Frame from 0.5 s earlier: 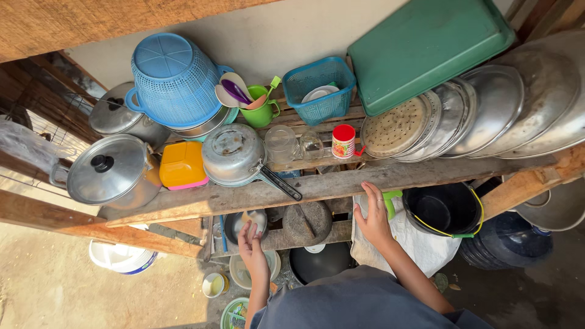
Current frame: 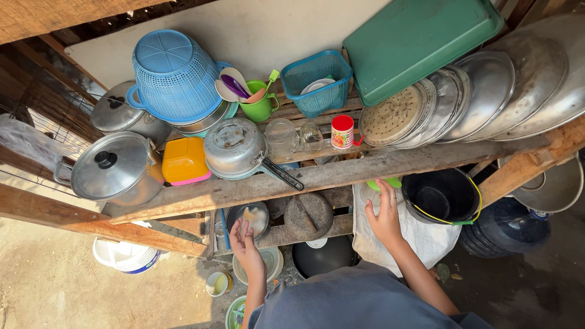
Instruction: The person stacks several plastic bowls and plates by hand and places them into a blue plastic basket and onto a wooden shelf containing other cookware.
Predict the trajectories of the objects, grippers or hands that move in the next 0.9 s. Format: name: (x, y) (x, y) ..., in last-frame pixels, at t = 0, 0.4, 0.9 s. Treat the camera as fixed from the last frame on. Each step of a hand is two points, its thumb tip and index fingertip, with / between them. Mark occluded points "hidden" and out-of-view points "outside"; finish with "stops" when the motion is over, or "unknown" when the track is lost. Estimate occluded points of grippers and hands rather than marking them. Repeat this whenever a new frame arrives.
left hand: (246, 233)/(238, 221) (238, 242)/(228, 230) (238, 245)/(227, 233)
right hand: (368, 202)/(378, 180) (368, 210)/(378, 189) (380, 210)/(393, 188)

